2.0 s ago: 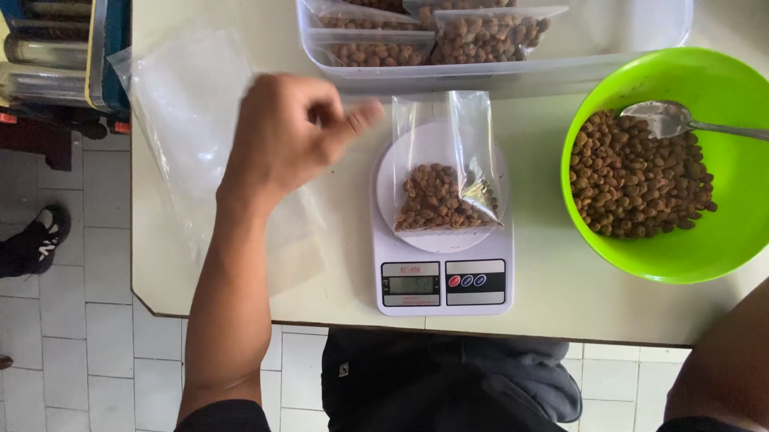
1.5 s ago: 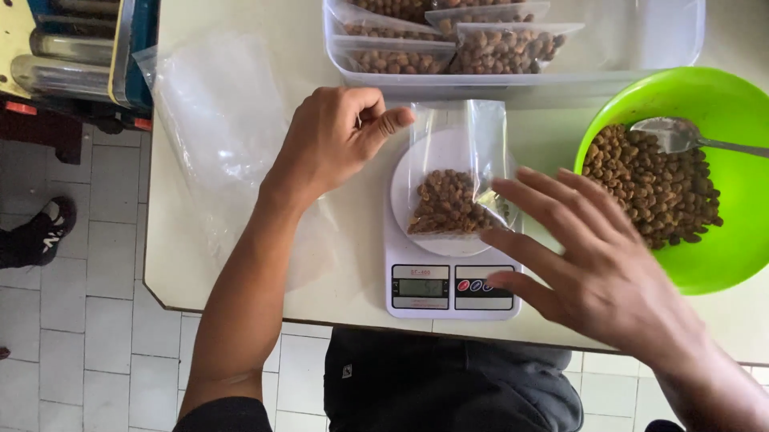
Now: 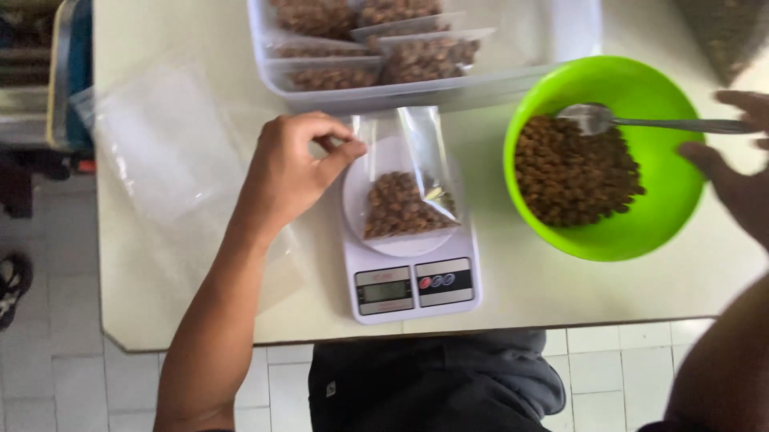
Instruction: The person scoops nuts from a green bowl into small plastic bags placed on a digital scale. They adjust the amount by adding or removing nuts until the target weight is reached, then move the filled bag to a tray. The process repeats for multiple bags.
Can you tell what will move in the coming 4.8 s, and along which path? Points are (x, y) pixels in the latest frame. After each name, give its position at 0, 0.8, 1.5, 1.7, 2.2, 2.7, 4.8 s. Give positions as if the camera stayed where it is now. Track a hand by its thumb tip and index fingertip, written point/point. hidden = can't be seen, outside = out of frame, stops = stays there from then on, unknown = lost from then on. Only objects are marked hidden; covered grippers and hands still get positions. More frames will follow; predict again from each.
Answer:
small clear plastic bag of nuts: (405, 180) (404, 211) (409, 212) (403, 200) (409, 193) (403, 187) (409, 178)
metal spoon: (643, 122) (580, 131) (597, 132) (600, 138) (588, 127) (590, 125) (660, 108)
green plastic bowl of nuts: (590, 161) (568, 184) stops
left hand: (367, 145)/(354, 144) (365, 224)/(366, 218) (381, 215)/(379, 209) (376, 190)/(369, 186) (379, 182)/(372, 186) (373, 175)/(362, 183) (373, 192)/(378, 185)

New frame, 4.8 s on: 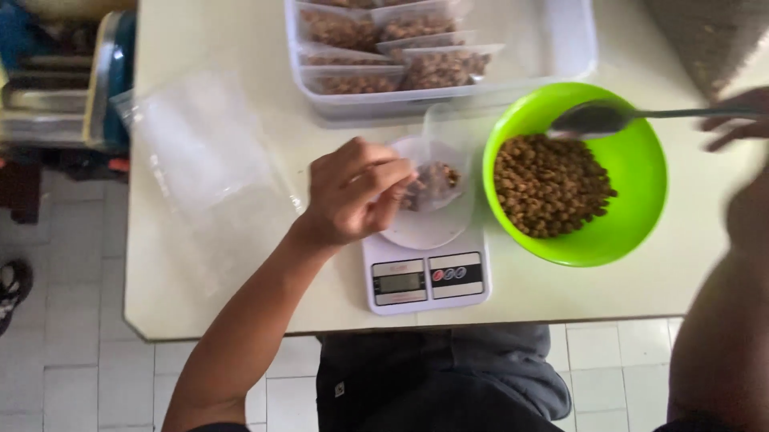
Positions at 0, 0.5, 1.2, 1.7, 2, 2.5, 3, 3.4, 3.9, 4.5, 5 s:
small clear plastic bag of nuts: (430, 174) (442, 165) (434, 180) (416, 179) (437, 185) (431, 186) (419, 177) (415, 179) (411, 165) (416, 171) (422, 180)
metal spoon: (655, 115) (593, 118) (590, 122) (621, 112) (631, 109) (568, 106) (451, 182) (448, 171) (462, 121) (614, 115) (607, 137)
left hand: (407, 176)/(410, 171) (404, 166)/(405, 164) (388, 198)/(391, 200) (390, 185)/(389, 185) (401, 197)/(403, 200) (402, 207)/(402, 192) (396, 231)/(410, 192) (382, 170)/(397, 155) (414, 157)/(395, 106) (409, 161)/(408, 154) (427, 154)/(415, 116)
right hand: outside/(711, 150) (624, 93)/(627, 101) (615, 88)/(617, 99) (657, 78)/(653, 78) (676, 67)/(673, 62) (613, 31)/(601, 22) (464, 186)/(471, 178) (452, 159)/(460, 153) (469, 94)/(470, 86) (691, 82)/(684, 83) (660, 112)/(659, 116)

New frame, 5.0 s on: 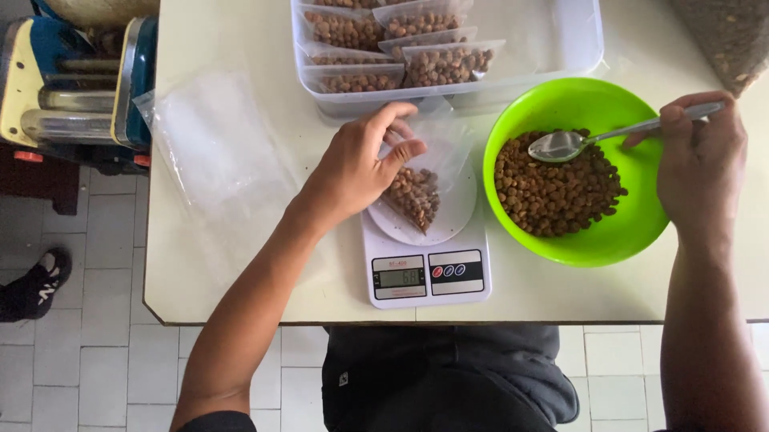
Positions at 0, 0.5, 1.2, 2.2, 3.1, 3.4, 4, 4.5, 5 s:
metal spoon: (619, 132) (623, 118) (627, 113) (622, 116) (628, 120) (629, 122) (611, 137) (639, 130) (576, 138)
left hand: (423, 148)/(416, 111) (420, 229)/(416, 113) (431, 239)/(426, 147) (431, 204)/(435, 176) (429, 196)/(434, 174) (428, 186)/(433, 169) (429, 183)/(432, 162) (425, 183)/(429, 162) (423, 179)/(428, 161)
right hand: (676, 105)/(675, 109) (680, 81)/(686, 83) (678, 77)/(683, 81) (678, 77)/(676, 85) unknown

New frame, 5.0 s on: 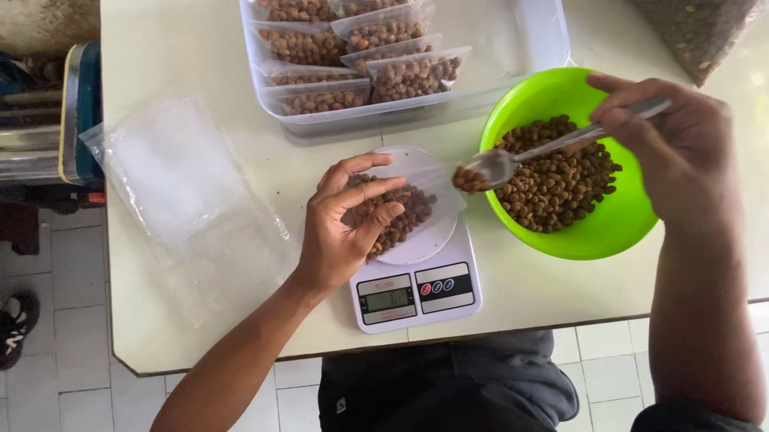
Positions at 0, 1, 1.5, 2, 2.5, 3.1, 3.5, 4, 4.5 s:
small clear plastic bag of nuts: (400, 209) (404, 209) (404, 211) (408, 210) (410, 210) (416, 204) (414, 198) (413, 198) (408, 201)
metal spoon: (553, 145) (602, 129) (624, 121) (605, 123) (615, 123) (585, 130) (598, 115) (580, 134) (602, 125)

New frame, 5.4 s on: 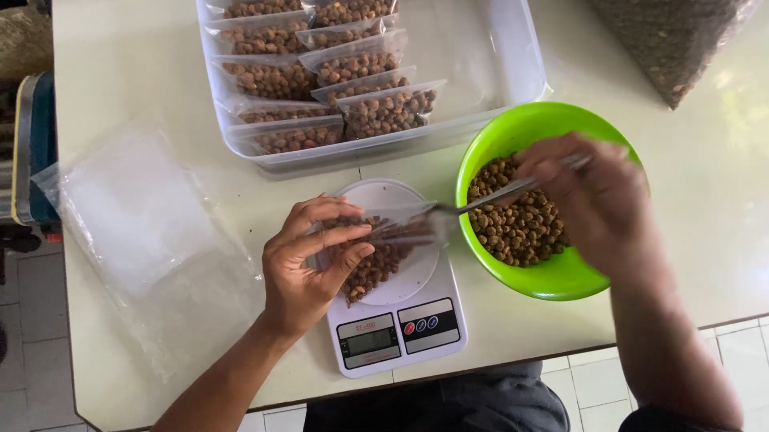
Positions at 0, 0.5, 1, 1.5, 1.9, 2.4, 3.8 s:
metal spoon: (487, 199) (533, 186) (581, 143) (568, 141) (598, 196) (581, 138) (591, 162)
right hand: (540, 163)/(524, 168) (625, 179)/(596, 198) (627, 128)/(605, 146) (598, 115)/(579, 133) (688, 192)/(679, 210) (623, 120)/(605, 134) (668, 124)/(643, 141)

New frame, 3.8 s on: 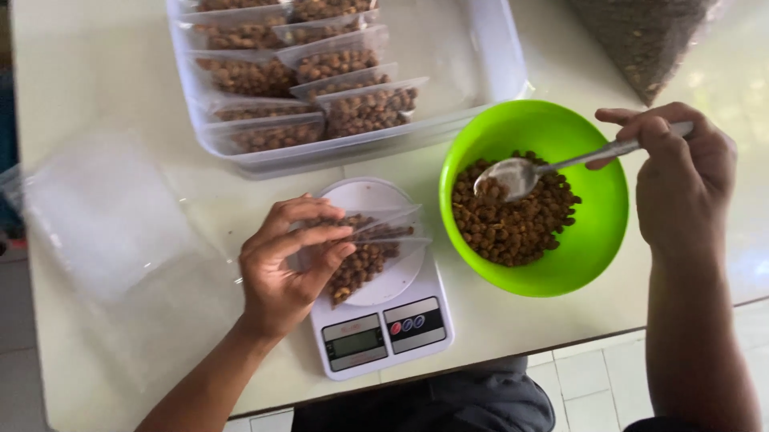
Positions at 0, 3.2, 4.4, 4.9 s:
metal spoon: (571, 161) (565, 174) (562, 118) (557, 120)
right hand: (643, 123)/(620, 139) (761, 231)/outside (557, 125)/(570, 133) (549, 120)/(567, 122)

